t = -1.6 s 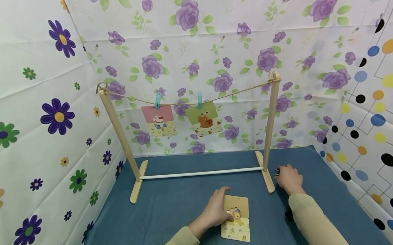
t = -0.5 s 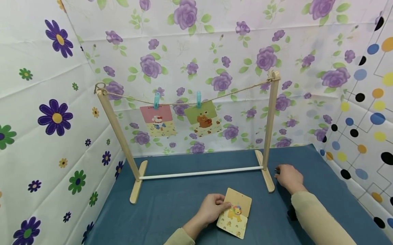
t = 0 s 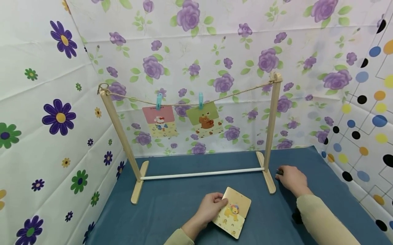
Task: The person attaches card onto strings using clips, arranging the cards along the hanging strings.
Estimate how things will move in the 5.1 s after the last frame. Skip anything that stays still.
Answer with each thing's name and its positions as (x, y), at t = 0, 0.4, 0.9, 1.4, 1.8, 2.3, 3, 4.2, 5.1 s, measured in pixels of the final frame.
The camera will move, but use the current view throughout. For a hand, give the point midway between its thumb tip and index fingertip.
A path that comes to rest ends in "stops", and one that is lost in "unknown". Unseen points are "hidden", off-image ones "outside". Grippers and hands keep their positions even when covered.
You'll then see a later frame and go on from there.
yellow lion card: (232, 212) (228, 212) (228, 210) (228, 207) (228, 207) (228, 204) (227, 200) (227, 191) (233, 168)
gray clothespin: (279, 171) (283, 172) (287, 174) (287, 175) (287, 175) (288, 173) (286, 169) (287, 159) (286, 142)
left hand: (225, 197) (221, 195) (218, 195) (217, 194) (218, 195) (218, 191) (215, 189) (216, 179) (220, 160)
right hand: (273, 173) (276, 172) (280, 169) (284, 168) (282, 170) (283, 171) (283, 169) (288, 159) (288, 140)

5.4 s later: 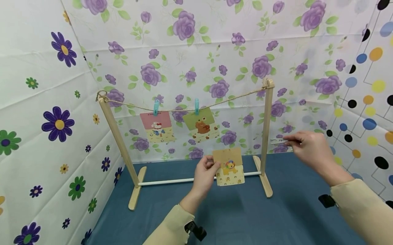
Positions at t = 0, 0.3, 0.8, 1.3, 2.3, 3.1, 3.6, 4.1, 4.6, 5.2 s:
yellow lion card: (229, 167) (232, 160) (233, 150) (234, 140) (237, 127) (238, 123) (237, 123) (236, 122) (237, 122) (237, 125)
gray clothespin: (279, 141) (277, 133) (274, 124) (269, 116) (252, 101) (247, 95) (245, 97) (244, 98) (245, 100) (245, 104)
left hand: (216, 159) (218, 154) (219, 143) (221, 136) (223, 123) (224, 118) (224, 117) (222, 117) (224, 117) (225, 121)
right hand: (282, 139) (281, 132) (276, 123) (270, 115) (254, 100) (250, 91) (245, 94) (245, 95) (245, 95) (246, 98)

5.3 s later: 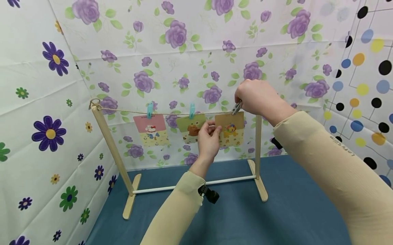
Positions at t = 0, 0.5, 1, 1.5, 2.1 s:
gray clothespin: (237, 108) (237, 109) (238, 109) (239, 110) (233, 102)

